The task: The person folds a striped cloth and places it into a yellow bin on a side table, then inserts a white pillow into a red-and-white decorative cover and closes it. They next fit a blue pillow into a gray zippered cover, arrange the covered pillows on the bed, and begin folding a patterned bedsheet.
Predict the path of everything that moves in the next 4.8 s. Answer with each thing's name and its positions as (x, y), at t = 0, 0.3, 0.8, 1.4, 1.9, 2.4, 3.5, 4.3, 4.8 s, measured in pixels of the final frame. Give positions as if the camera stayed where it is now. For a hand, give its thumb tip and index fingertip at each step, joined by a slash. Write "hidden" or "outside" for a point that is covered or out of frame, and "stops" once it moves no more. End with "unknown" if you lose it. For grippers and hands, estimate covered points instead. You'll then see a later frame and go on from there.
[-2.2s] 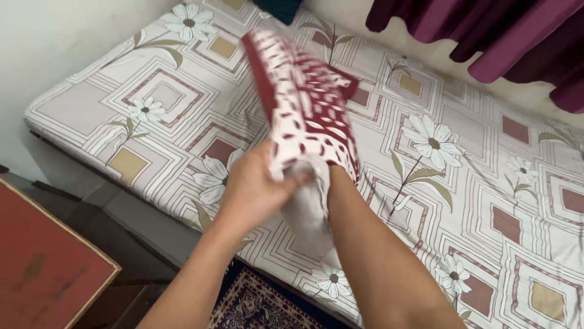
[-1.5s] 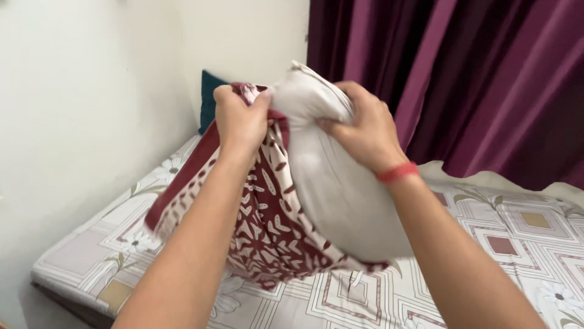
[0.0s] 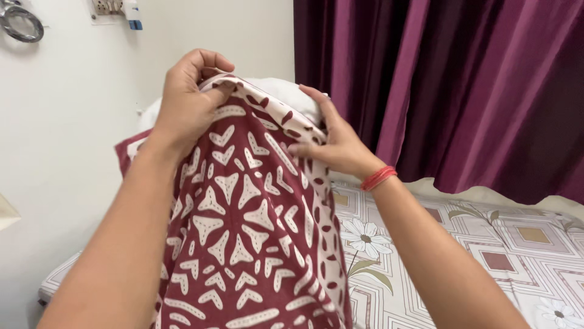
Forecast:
red-and-white patterned pillow cover: (246, 219) (257, 230) (265, 228) (333, 220) (310, 207) (332, 213) (226, 188) (189, 220) (227, 240)
white pillow: (278, 94) (268, 99) (226, 122) (272, 107) (307, 62) (196, 187) hidden hidden hidden
left hand: (236, 87)/(234, 70) (257, 137)/(245, 89) (270, 123)/(252, 108) (285, 158)/(265, 149) (284, 97)/(294, 84) (310, 99)/(311, 111) outside/(164, 5) outside (178, 223)/(166, 156)
right hand: (291, 152)/(301, 88) (295, 143)/(278, 85) (313, 136)/(304, 138) (301, 75)/(290, 75) (345, 31)/(338, 49) outside/(289, 8) (308, 21)/(305, 38) (180, 87)/(204, 56) (346, 49)/(336, 41)

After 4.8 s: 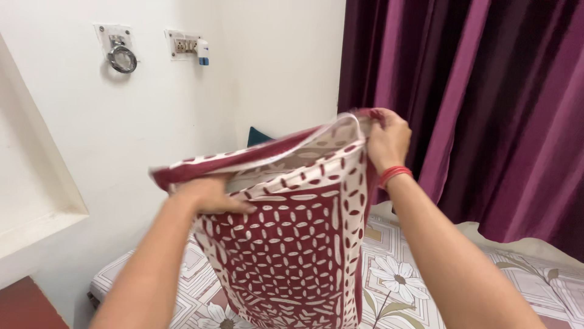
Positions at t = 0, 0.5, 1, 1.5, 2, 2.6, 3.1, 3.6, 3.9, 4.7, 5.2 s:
red-and-white patterned pillow cover: (283, 233) (295, 220) (322, 255) outside outside hidden hidden hidden hidden hidden hidden
left hand: (254, 217)/(247, 173) (197, 132)/(201, 140) (232, 154)/(207, 144) (147, 175)/(148, 133) (182, 214)/(181, 218) unknown
right hand: (374, 113)/(367, 107) (419, 97)/(420, 99) (431, 131)/(436, 138) (465, 156)/(469, 154) (444, 171)/(447, 160) unknown

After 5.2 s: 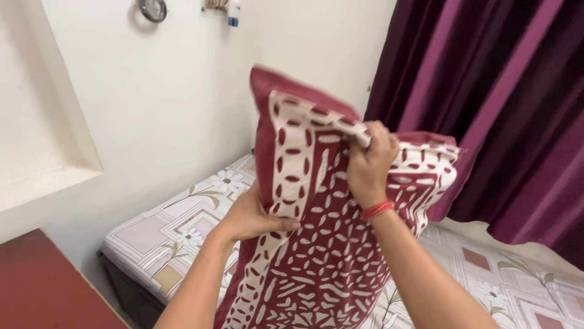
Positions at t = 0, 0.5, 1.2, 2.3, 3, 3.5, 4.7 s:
red-and-white patterned pillow cover: (324, 215) (221, 201) (222, 200) outside outside outside hidden
left hand: (298, 227)/(281, 179) (219, 149)/(196, 126) (49, 163)/outside (41, 292)/outside (65, 315)/(12, 307) (190, 223)/(188, 222) (262, 188)/(262, 189)
right hand: (353, 131)/(351, 136) (249, 158)/(264, 123) (251, 109)/(248, 103) (78, 259)/(85, 244) (87, 285)/(84, 286) (207, 216)/(200, 218) (291, 188)/(290, 192)

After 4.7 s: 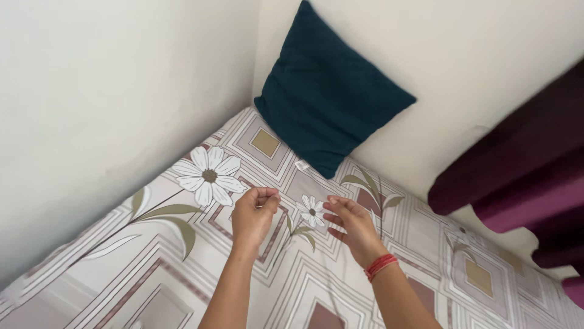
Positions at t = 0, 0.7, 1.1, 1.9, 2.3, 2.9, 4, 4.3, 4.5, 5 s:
teal and gray zippered cushion cover: (328, 91) (346, 123) (329, 140) (421, 313) outside outside outside outside outside outside
left hand: (277, 198)/(276, 195) (266, 202)/(265, 202) (282, 222)/(260, 182) (444, 194)/(418, 199) (342, 190)/(326, 175) outside/(409, 321) (372, 328)/(364, 323) outside/(368, 323) outside/(375, 325) outside
right hand: (334, 201)/(328, 201) (342, 180)/(347, 178) (297, 217)/(305, 215) (429, 279)/(491, 210) outside outside outside stops

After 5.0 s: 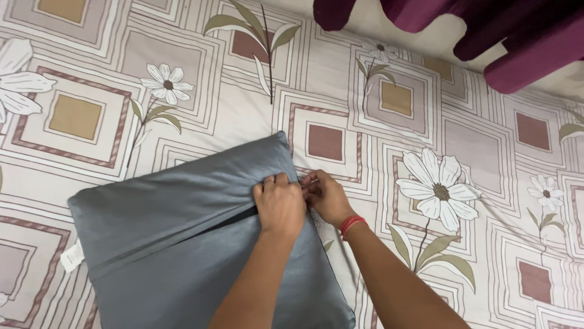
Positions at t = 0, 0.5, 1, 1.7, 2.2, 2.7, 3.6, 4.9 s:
teal and gray zippered cushion cover: (201, 249) (201, 253) (220, 250) (278, 252) (395, 321) outside (303, 297) (210, 270)
blue textured pillow: hidden hidden hidden hidden (301, 282) outside outside (362, 265)
left hand: (296, 195)/(294, 193) (299, 192)/(287, 189) (223, 198)/(203, 200) (195, 175)/(167, 153) (206, 199)/(182, 160) (200, 196)/(250, 81) (139, 236)/(135, 178) (124, 261)/(123, 209)
right hand: (308, 197)/(306, 184) (300, 198)/(296, 183) (304, 188)/(303, 175) (260, 145)/(309, 136) unknown

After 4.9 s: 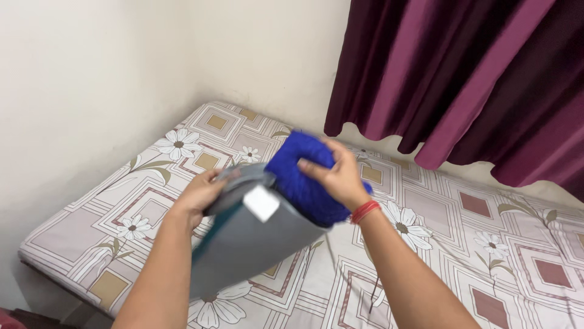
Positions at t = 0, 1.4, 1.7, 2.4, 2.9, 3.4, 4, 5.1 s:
teal and gray zippered cushion cover: (251, 233) (237, 208) (248, 209) (207, 241) stops
blue textured pillow: (310, 178) (355, 178) (365, 175) (380, 161) (333, 141) (241, 191) (138, 300) outside
left hand: (237, 177)/(234, 175) (178, 176)/(170, 188) (181, 183)/(170, 194) (280, 182)/(273, 194) (283, 178)/(313, 190) (263, 148)/(253, 125) (38, 223)/outside outside
right hand: (301, 163)/(307, 144) (438, 105)/(426, 111) (455, 103)/(444, 107) (437, 97)/(422, 95) (431, 118)/(412, 104) (347, 138)/(376, 130) (130, 206)/(139, 174) outside

